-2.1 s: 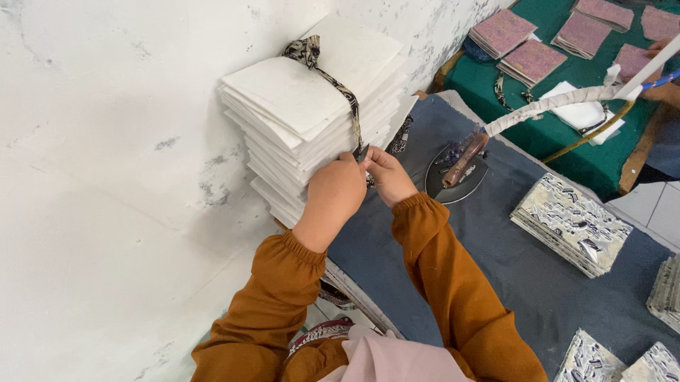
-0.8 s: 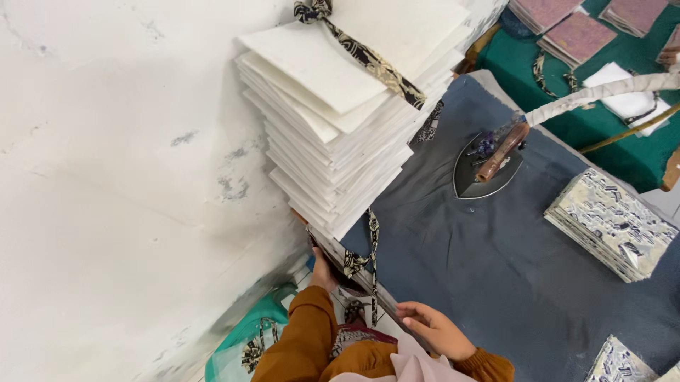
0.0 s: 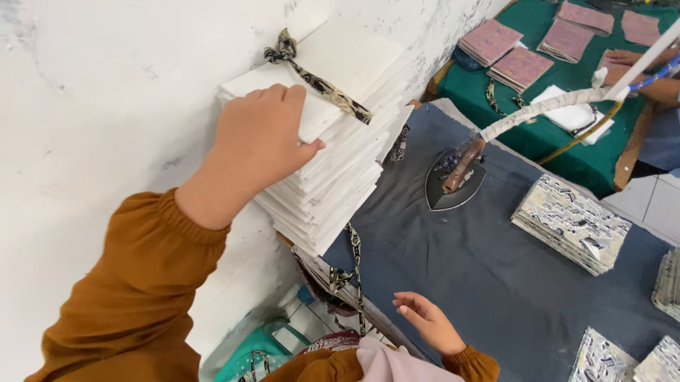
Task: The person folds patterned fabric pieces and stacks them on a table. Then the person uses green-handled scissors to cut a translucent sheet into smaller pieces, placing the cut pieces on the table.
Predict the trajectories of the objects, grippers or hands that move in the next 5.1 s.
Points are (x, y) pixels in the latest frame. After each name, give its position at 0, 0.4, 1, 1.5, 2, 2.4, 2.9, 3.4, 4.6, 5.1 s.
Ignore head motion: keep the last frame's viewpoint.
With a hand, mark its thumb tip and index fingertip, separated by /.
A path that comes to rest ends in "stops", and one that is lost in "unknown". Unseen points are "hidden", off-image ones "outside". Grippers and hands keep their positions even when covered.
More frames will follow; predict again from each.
folded white sheet: (319, 74) (315, 64) (328, 69) (310, 60) (311, 64) (317, 62) (410, 144) (487, 213) (467, 274) (471, 284)
patterned fabric piece: (659, 363) (659, 363) (659, 363) (659, 363) (659, 363) (659, 363) (659, 363) (659, 363) outside (626, 352)
left hand: (323, 146)/(300, 100) (300, 118)/(282, 94) (327, 127)/(280, 99) (335, 150)/(298, 79) (324, 94)/(298, 79) (297, 106)/(307, 76) (357, 152)/(374, 118) (449, 243)/(464, 234) (439, 279)/(460, 282) (423, 222)/(435, 207)
right hand: (403, 308)/(395, 297) (427, 318)/(419, 308) (438, 324)/(429, 314) (455, 332)/(444, 321) (464, 344)/(454, 331) (467, 345)/(456, 331) (499, 355)/(491, 340) (565, 373)/(575, 367) (651, 381)/(657, 378) (580, 359)/(602, 363)

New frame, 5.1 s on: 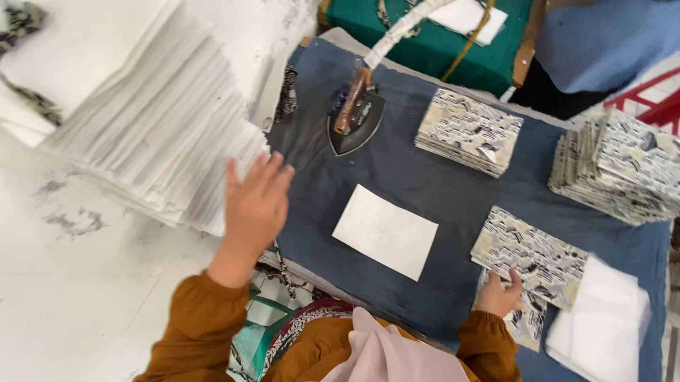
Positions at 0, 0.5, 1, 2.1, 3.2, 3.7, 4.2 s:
bunch of folded white sheets: (112, 90) (84, 53) (90, 56) outside outside hidden hidden
left hand: (279, 190)/(287, 173) (173, 140)/(135, 48) (161, 105)/(164, 45) outside (518, 243)/(555, 225) outside (230, 370)/(228, 366)
right hand: (490, 275)/(510, 273) (459, 277)/(480, 275) (452, 281)/(471, 276) (454, 284)/(468, 274) (448, 281)/(462, 269) (442, 284)/(455, 273) (358, 359)/(355, 344)

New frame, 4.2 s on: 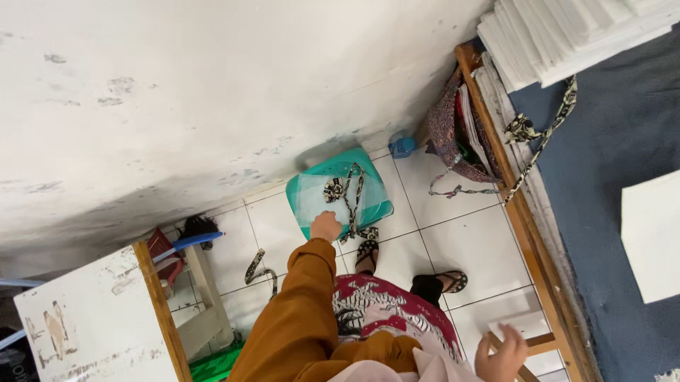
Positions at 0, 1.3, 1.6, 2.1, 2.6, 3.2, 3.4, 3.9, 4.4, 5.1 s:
knotted black-and-cream fabric strip: (348, 199) (391, 233) (400, 263) (407, 268) (427, 245) (414, 216) stops
translucent sheet: (340, 199) (360, 223) (360, 243) (357, 247) (322, 210) (354, 255) (358, 258) (383, 249) (386, 253) (431, 293)
left hand: (339, 223)/(336, 217) (372, 271)/(376, 250) (373, 307)/(384, 291) (357, 248)/(356, 246) (306, 229)/(300, 215) (337, 262)/(355, 246) (341, 251)/(353, 232) (352, 248)/(354, 242) (355, 240)/(352, 220) (406, 292)/(410, 280)
right hand: (487, 328)/(504, 317) (431, 326)/(435, 315) (379, 260)/(377, 267) (389, 271)/(388, 269) (420, 244)/(442, 252) (388, 259)/(409, 223) (385, 276)/(380, 264) (408, 269)/(398, 268) (414, 276)/(412, 255) (449, 319)/(450, 323)

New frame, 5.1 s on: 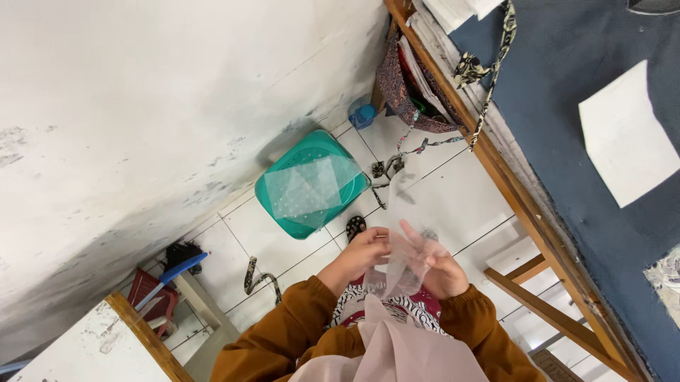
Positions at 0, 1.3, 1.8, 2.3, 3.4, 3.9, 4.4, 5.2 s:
translucent sheet: (404, 239) (632, 273) outside outside outside outside outside outside
left hand: (390, 246)/(393, 235) (609, 271)/(610, 267) outside outside outside outside outside outside
right hand: (429, 259)/(431, 262) outside/(624, 325) outside outside outside outside outside outside

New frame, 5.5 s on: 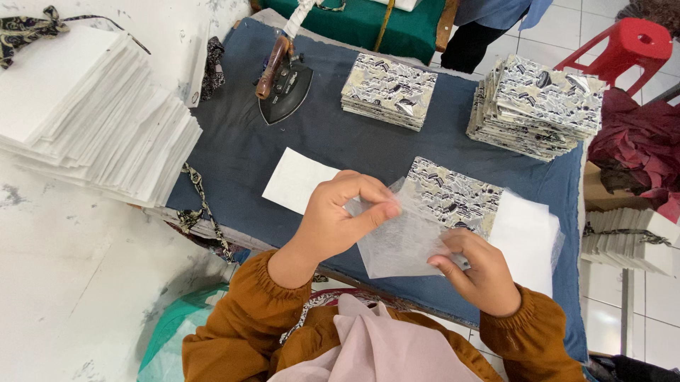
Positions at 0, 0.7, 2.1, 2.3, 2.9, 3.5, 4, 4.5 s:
translucent sheet: (404, 239) (404, 247) (382, 260) (377, 259) (379, 221) (383, 233) (408, 229) (410, 239)
left hand: (393, 213)/(388, 207) (374, 209)/(351, 209) (384, 237)/(389, 230) (385, 238)/(385, 218) (341, 191)/(338, 188) (376, 243)/(371, 224) (337, 220)/(334, 221) (405, 223)/(412, 208)
right hand: (432, 264)/(447, 253) (445, 271)/(460, 264) (412, 266)/(410, 217) (393, 233)/(387, 218) (405, 217)/(413, 199) (417, 184)/(427, 182) (520, 165)/(525, 175) (421, 233)/(439, 178)

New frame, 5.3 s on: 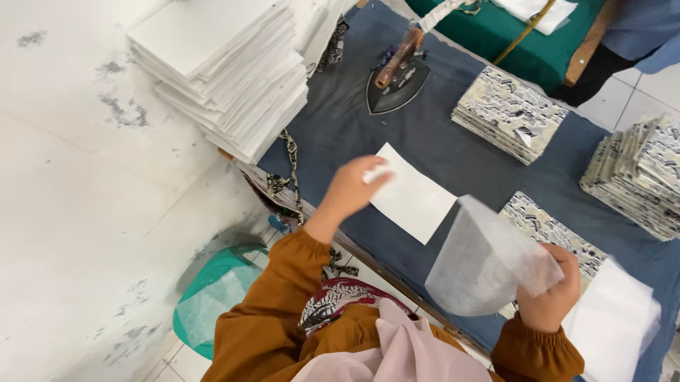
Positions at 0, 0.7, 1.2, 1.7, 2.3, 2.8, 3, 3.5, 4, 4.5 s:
green-handled thread scissors: hidden hidden (278, 198) (341, 139) (340, 161) stops
translucent sheet: (489, 260) (441, 267) (448, 272) (446, 266) (447, 256) (464, 244) (492, 231) (453, 230) (468, 248) (462, 248)
left hand: (390, 176)/(384, 163) (291, 215)/(291, 217) (267, 185)/(276, 189) (323, 155)/(319, 162) (393, 193)/(402, 184) (444, 233)/(441, 229) (455, 221)/(444, 211) (435, 192)/(440, 188) (393, 213)/(420, 217) (422, 197)/(418, 206)
right hand: (536, 257)/(544, 249) (465, 266)/(461, 268) (473, 280)/(469, 279) (469, 277)/(466, 275) (481, 268)/(477, 266) (497, 263)/(482, 256) (536, 256)/(512, 237) (491, 238)/(481, 226) (508, 268)/(497, 252) (535, 263)/(522, 263)

